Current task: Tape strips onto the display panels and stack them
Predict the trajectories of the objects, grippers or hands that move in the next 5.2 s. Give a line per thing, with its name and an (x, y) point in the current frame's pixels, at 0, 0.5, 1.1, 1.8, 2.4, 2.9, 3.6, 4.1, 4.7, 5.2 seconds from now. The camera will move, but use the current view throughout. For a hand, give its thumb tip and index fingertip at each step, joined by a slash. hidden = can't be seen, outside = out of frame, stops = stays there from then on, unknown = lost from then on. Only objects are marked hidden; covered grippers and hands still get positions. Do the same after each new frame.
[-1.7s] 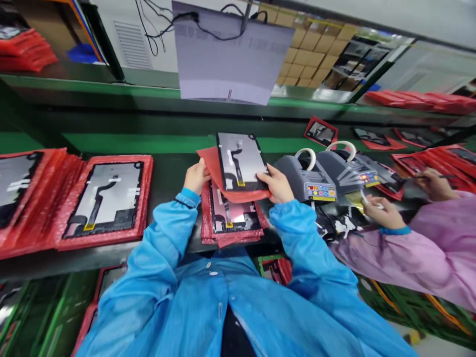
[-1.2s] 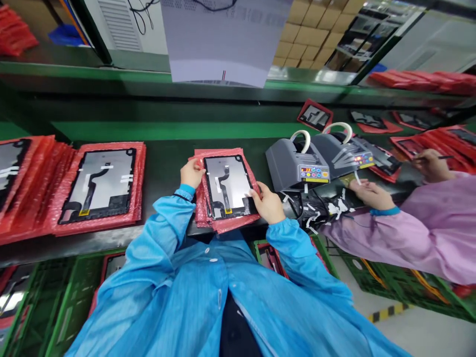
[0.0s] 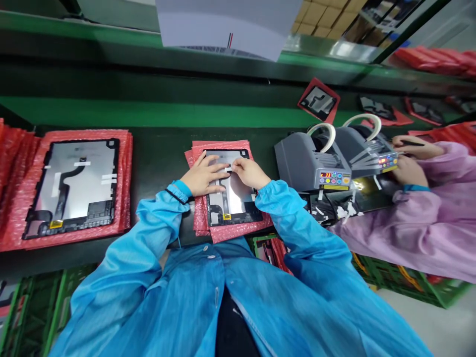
white tape strip: (229, 169) (227, 169) hidden hidden (70, 156) stops
white tape strip: hidden hidden (322, 194) (326, 192) (267, 185) (253, 184) stops
white tape strip: hidden hidden hidden (389, 205) (299, 170) (271, 167) (267, 169) (268, 172) (252, 176) (251, 179)
left hand: (224, 191)/(229, 177) (225, 191)/(230, 176) (225, 184)/(229, 170) (250, 182)/(249, 175) (266, 182)/(255, 186) (249, 181)/(245, 186) (249, 182)/(244, 188) (243, 171)/(243, 171) (249, 174)/(244, 178) (245, 178)/(242, 184)
right hand: (232, 167)/(231, 171) (227, 168)/(234, 169) (326, 192)/(318, 199) (330, 191)/(341, 201) (276, 185)/(292, 178) (256, 183)/(270, 173) (253, 184)/(266, 173) (270, 172)/(267, 178) (253, 174)/(257, 177) (251, 179)/(255, 182)

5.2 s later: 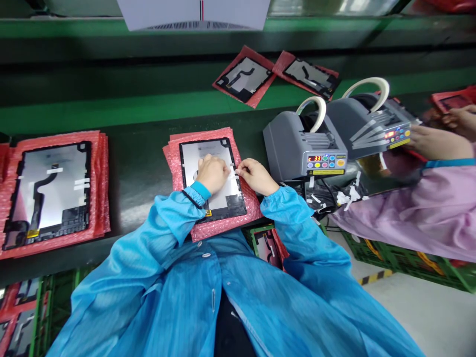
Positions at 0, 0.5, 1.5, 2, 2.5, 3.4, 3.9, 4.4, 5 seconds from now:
display panel on red bubble wrap: (213, 179) (210, 180) (35, 180) (47, 189) stops
display panel on red bubble wrap: (244, 78) (244, 78) (244, 78) (223, 79) (200, 80) (210, 181) (208, 178) (208, 178) hidden
display panel on red bubble wrap: (309, 75) (309, 75) (309, 75) (309, 75) (309, 75) hidden hidden hidden (200, 196)
white tape strip: (234, 171) (77, 178) stops
left hand: (228, 170)/(225, 178) (180, 168)/(174, 170) outside (64, 184)/(63, 174) (109, 198)/(111, 174) (179, 186)/(179, 169) (180, 188)/(184, 176) (163, 149)/(163, 144) (180, 155)/(183, 156)
right hand: (235, 171)/(239, 174) (238, 166)/(244, 172) (64, 174)/(69, 162) unknown

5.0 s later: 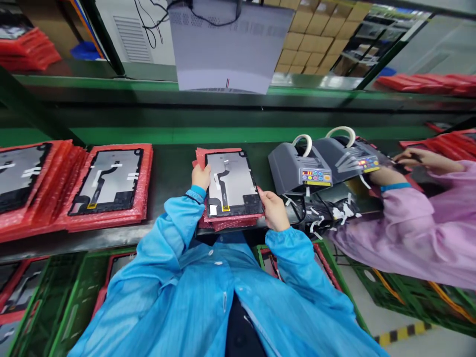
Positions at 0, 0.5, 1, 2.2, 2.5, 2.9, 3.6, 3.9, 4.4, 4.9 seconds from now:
white tape strip: hidden (309, 191) (275, 205) (226, 169) stops
white tape strip: hidden hidden hidden hidden hidden (286, 195) (312, 189) (313, 190) (256, 183) (247, 178)
white tape strip: hidden hidden hidden hidden hidden hidden (331, 191) (333, 190) (271, 167) (259, 164)
left hand: (209, 165)/(210, 167) (206, 169)/(197, 156) (208, 171)/(199, 158) (224, 188)/(228, 178) (223, 188)/(227, 178) (223, 182)/(226, 172) (260, 205)/(256, 195) (259, 205)/(254, 197) (258, 183)/(251, 184) (245, 178)/(240, 181)
right hand: (258, 189)/(259, 198) (255, 209)/(256, 195) (285, 198)/(284, 206) (228, 169)/(228, 173) (223, 171)/(229, 172) (288, 187)/(286, 200) (324, 191)/(327, 198) (316, 189)/(330, 197) (260, 183)/(272, 175) (248, 177)/(259, 170)

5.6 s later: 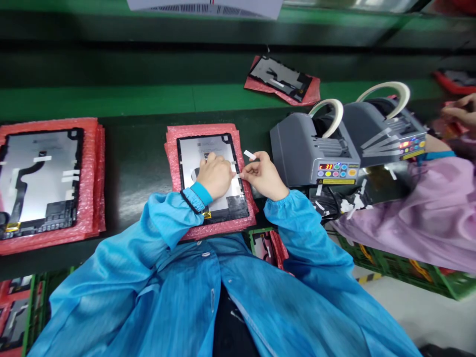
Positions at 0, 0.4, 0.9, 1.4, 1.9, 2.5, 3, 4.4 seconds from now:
display panel on red bubble wrap: (213, 178) (213, 178) (213, 178) (213, 178) (213, 178) (210, 180) (207, 182) (18, 194)
display panel on red bubble wrap: (280, 78) (280, 78) (280, 78) (280, 78) (280, 78) (280, 78) (280, 78) (189, 66)
white tape strip: (250, 156) (249, 161) (237, 170) (234, 170) (234, 170) (62, 176) stops
left hand: (234, 172)/(228, 178) (230, 174)/(225, 174) (234, 164)/(227, 170) (230, 164)/(223, 172) (228, 168)/(224, 172) (175, 176)/(173, 184) (173, 180)/(170, 173) (156, 127)/(164, 133)
right hand: (238, 175)/(252, 161) (235, 175)/(250, 165) (243, 166)/(244, 174) (237, 167)/(240, 169) (236, 170)/(240, 173) (237, 170)/(241, 174) (222, 167)/(226, 163) (204, 29)/(213, 51)

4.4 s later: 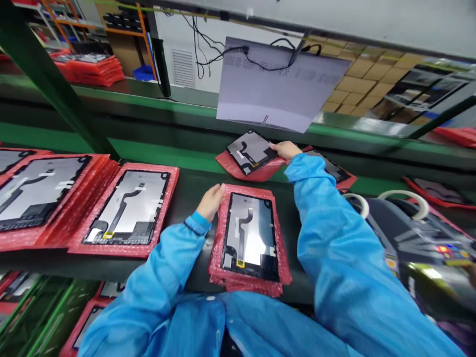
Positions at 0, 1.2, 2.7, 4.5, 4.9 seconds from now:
display panel on red bubble wrap: (251, 152) (251, 236) stops
display panel on red bubble wrap: (331, 169) (331, 169) (331, 169) hidden (257, 152)
white tape strip: hidden (365, 275) (251, 214) (246, 217) (246, 217)
left hand: (224, 183)/(224, 186) (229, 210)/(225, 195) (243, 236)/(249, 215) (227, 198)/(228, 196) (220, 183)/(218, 183)
right hand: (266, 138)/(268, 147) (377, 276)/(367, 286) (286, 225)/(287, 239) unknown

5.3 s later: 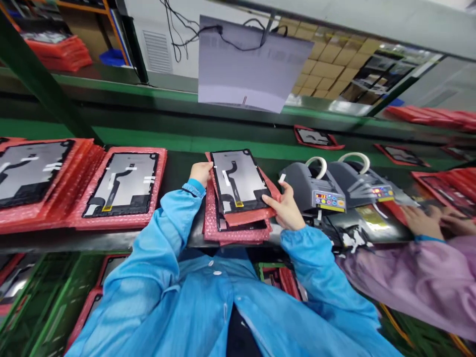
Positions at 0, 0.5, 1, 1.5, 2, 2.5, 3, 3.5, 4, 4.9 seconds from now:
display panel on red bubble wrap: (240, 180) (240, 198) stops
white tape strip: (282, 178) (269, 188) (238, 183) (237, 183) (241, 182) (241, 182) hidden hidden hidden hidden
white tape strip: hidden hidden hidden hidden (324, 216) (339, 220) (324, 213) (270, 198) (261, 196) (256, 199)
white tape strip: hidden hidden hidden hidden hidden hidden (347, 216) (289, 184) (275, 183) (270, 187)
left hand: (213, 162)/(215, 166) (211, 177)/(214, 169) (234, 199)/(239, 189) (235, 199)/(239, 189) (234, 192)/(238, 183) (243, 189)/(244, 182) (260, 197)/(261, 191) (271, 196)/(262, 199) (258, 194)/(253, 198) (252, 197)/(248, 196)
right hand: (262, 194)/(278, 182) (267, 191)/(269, 194) (240, 182)/(239, 186) (236, 182)/(240, 183) (322, 217)/(314, 227) (339, 219)/(334, 225) (328, 213)/(342, 223) (277, 197)/(290, 191) (264, 194)/(276, 188) (258, 198)/(269, 190)

